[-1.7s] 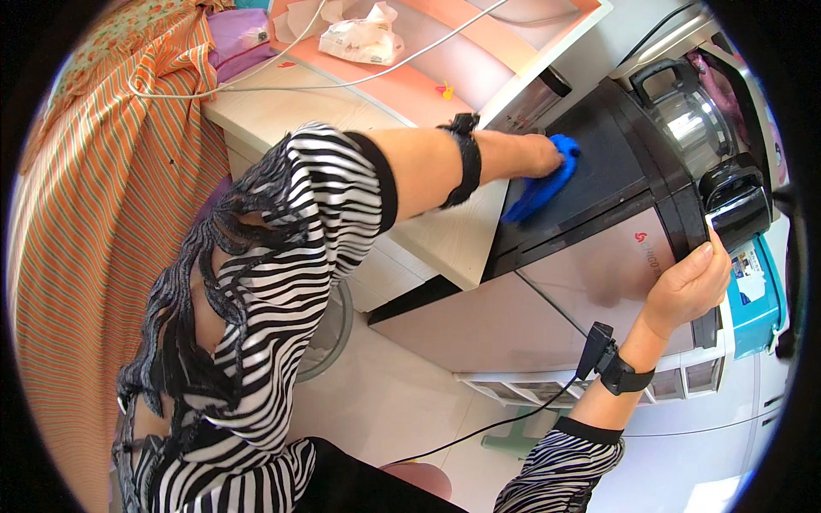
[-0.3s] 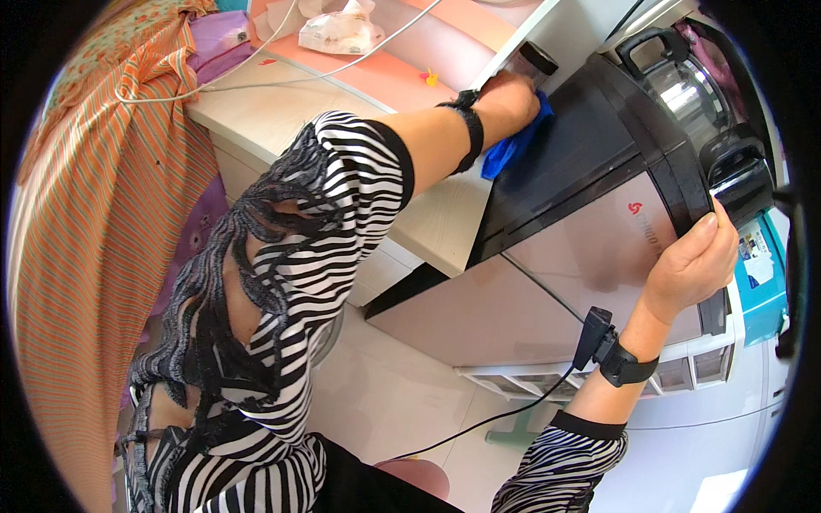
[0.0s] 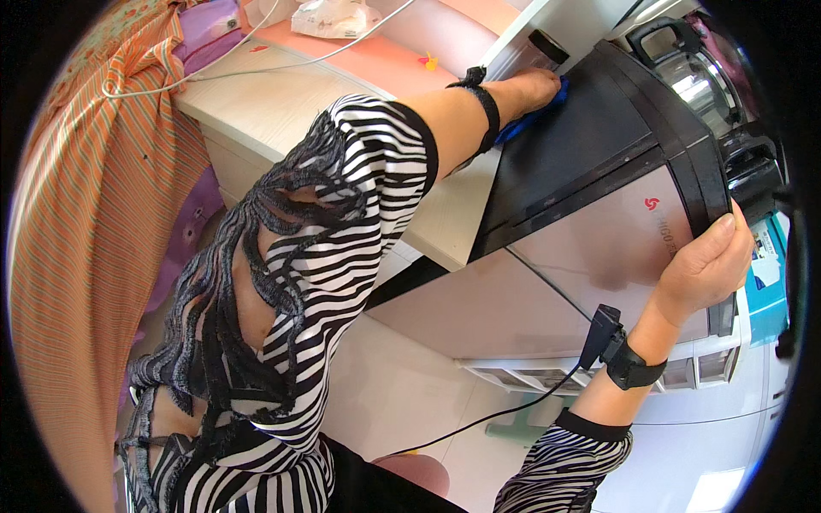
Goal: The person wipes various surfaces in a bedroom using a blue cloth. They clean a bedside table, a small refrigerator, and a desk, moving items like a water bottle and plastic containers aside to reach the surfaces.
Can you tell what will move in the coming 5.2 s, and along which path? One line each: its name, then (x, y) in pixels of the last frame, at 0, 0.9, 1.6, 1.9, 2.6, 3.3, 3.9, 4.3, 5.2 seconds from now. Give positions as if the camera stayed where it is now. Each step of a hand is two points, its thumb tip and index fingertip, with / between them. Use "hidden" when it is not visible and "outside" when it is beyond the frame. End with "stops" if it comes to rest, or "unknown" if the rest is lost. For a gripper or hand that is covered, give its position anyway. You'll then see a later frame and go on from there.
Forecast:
blue cloth: (532, 115) (497, 148) (491, 168) (538, 156) (621, 13) (519, 70) (608, 9) (525, 11) (495, 122)
left hand: (557, 87)/(558, 82) (508, 128)/(510, 123) (486, 156)/(501, 145) (581, 130)/(590, 109) (595, 10)/(617, 18) (487, 75)/(490, 65) outside (502, 48)/(517, 30) (518, 92)/(517, 87)
right hand: (730, 215)/(727, 196) (726, 211)/(723, 193) (727, 208)/(726, 192) (723, 206)/(723, 191) (710, 199)/(720, 197) (710, 198)/(720, 198) (707, 199)/(719, 202) (709, 204)/(723, 197) (715, 206)/(722, 191)

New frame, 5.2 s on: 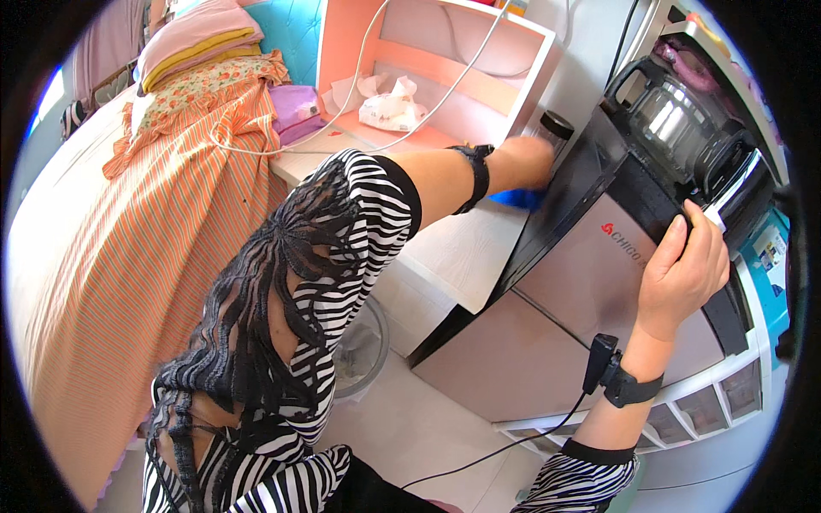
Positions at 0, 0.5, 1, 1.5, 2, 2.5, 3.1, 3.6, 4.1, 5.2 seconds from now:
blue cloth: (518, 198) (570, 106) (567, 109) (545, 163) (529, 192) (404, 189) (420, 176) (315, 137) (476, 256) (482, 265)
gray trash bin with plastic liner: (359, 349) (359, 349) (359, 349) (359, 349) (359, 349) (359, 349) (359, 349) (359, 349) (359, 349) (268, 390)
white charging cable: (430, 115) (430, 115) (430, 115) (430, 115) (430, 115) (430, 115) (430, 115) (430, 115) (496, 272) (504, 274)
left hand: (533, 169)/(534, 165) (568, 128)/(570, 120) (575, 131)/(577, 125) (535, 190)/(537, 185) (507, 241)/(507, 235) (383, 179)/(378, 172) (418, 200)/(421, 188) (330, 161)/(320, 160) (477, 296)/(468, 284) (475, 304)/(477, 289)

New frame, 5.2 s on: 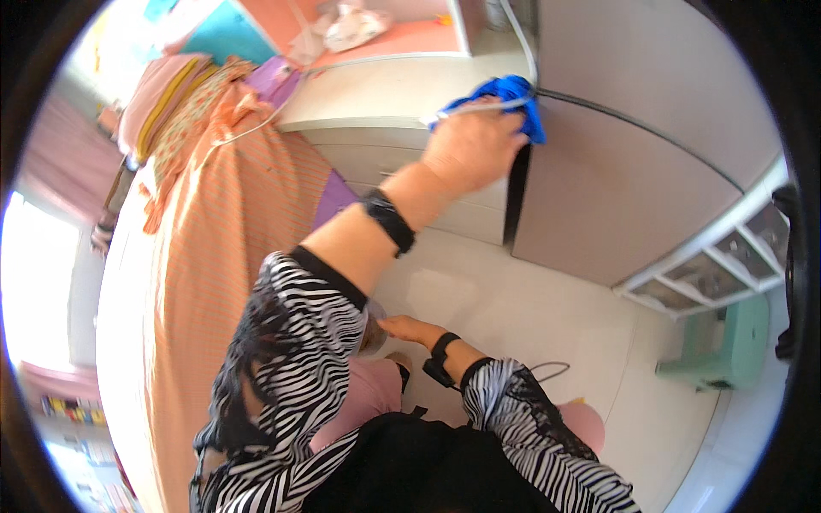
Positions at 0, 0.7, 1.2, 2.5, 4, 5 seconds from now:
blue cloth: (504, 100) (317, 140) (498, 160) (444, 176) (501, 236) (445, 205)
gray trash bin with plastic liner: (369, 328) (297, 306) stops
white charging cable: (527, 95) (514, 118) stops
left hand: (519, 141)/(515, 127) (321, 140)/(317, 135) (516, 178)/(507, 154) (448, 169)/(449, 170) (475, 211)/(476, 215) (439, 225)/(444, 214)
right hand: (382, 317)/(384, 322) (518, 315)/(516, 304) (514, 340)/(516, 320) (519, 341)/(522, 326) (527, 343)/(528, 331) (526, 343)/(527, 330)

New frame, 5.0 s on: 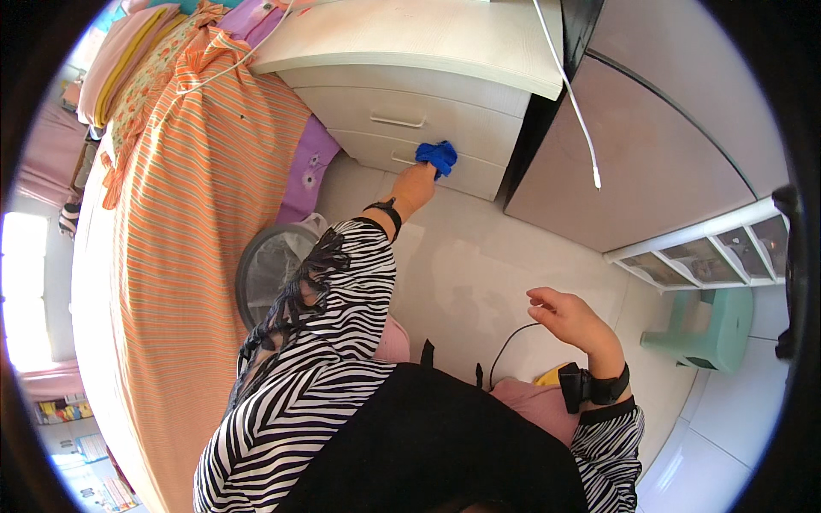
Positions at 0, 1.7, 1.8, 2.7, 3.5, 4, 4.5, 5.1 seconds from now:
blue cloth: (437, 156) (599, 257) (605, 255) (556, 172) (606, 198) (631, 244) (518, 224) (574, 212)
left hand: (430, 178)/(436, 166) (576, 271)/(594, 263) (581, 268)/(600, 261) (477, 130)/(516, 120) (445, 40)/(446, 20) (449, 38)/(447, 22) (447, 39)/(447, 23) (459, 49)/(458, 27)
right hand: (532, 312)/(531, 297) (615, 255)/(613, 244) (618, 255)/(618, 243) (550, 175)/(567, 164) (584, 195)/(612, 197) (624, 231)/(639, 245) (542, 228)/(532, 217) (581, 215)/(589, 210)

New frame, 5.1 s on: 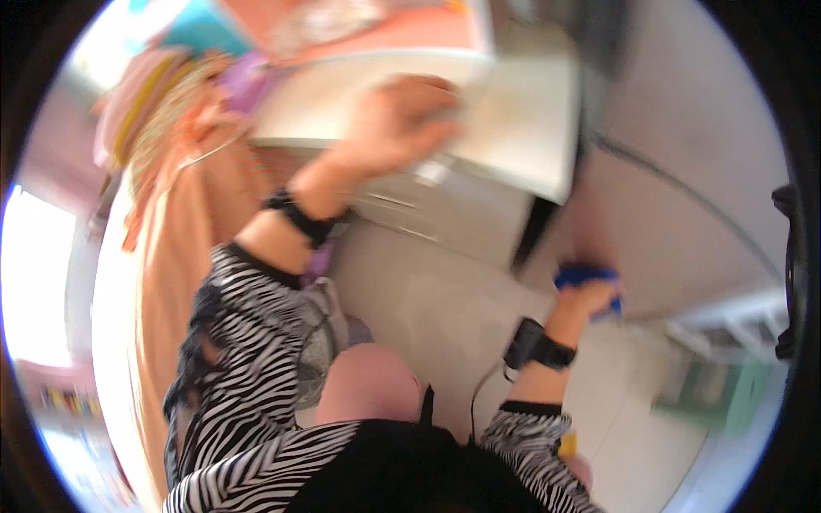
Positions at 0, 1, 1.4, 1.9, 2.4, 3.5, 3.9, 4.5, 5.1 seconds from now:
blue cloth: (586, 280) (644, 234) (662, 320) outside outside hidden hidden hidden hidden
left hand: (449, 130)/(450, 100) (252, 310)/(275, 268) unknown
right hand: (593, 283)/(602, 276) (652, 152)/(631, 160) (700, 284)/(676, 287) outside/(366, 482) (114, 488)/(113, 468) unknown

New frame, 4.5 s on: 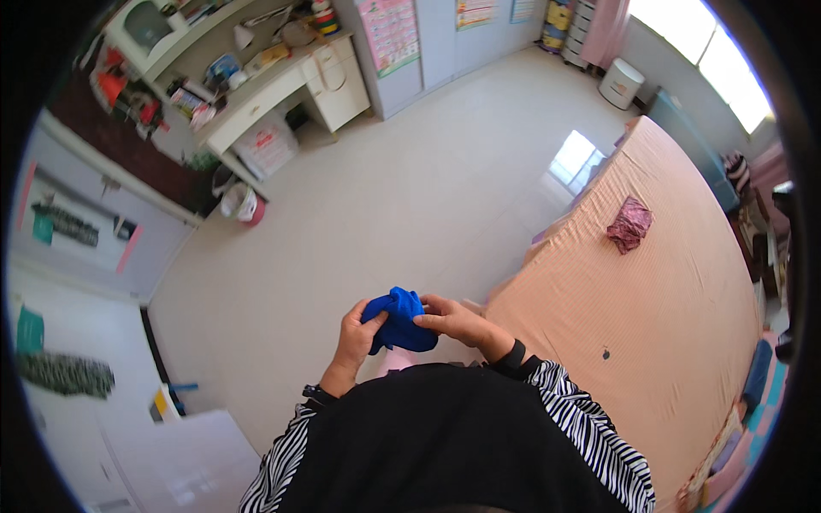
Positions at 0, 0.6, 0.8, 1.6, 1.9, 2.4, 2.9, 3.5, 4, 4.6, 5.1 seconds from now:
blue cloth: (400, 321) (501, 152) (512, 103) (602, 77) (611, 60) (649, 65) (695, 106) (734, 157) (760, 207) (777, 251) (782, 274)
left hand: (388, 312)/(390, 304) (498, 152)/(497, 134) (500, 99)/(504, 97) (589, 62)/(590, 64) (601, 48)/(603, 50) (649, 62)/(651, 67) (692, 109)/(693, 114) (737, 155)/(735, 162) (761, 203)/(762, 208) (775, 247)/(775, 249) (782, 268)/(783, 271)
right hand: (416, 320)/(411, 307) (513, 151)/(508, 148) (527, 103)/(522, 103) (614, 84)/(612, 85) (620, 65)/(619, 67) (655, 65)/(653, 66) (701, 108)/(699, 109) (740, 161)/(739, 163) (763, 213)/(759, 213) (778, 250)/(776, 252) (782, 276)/(781, 277)

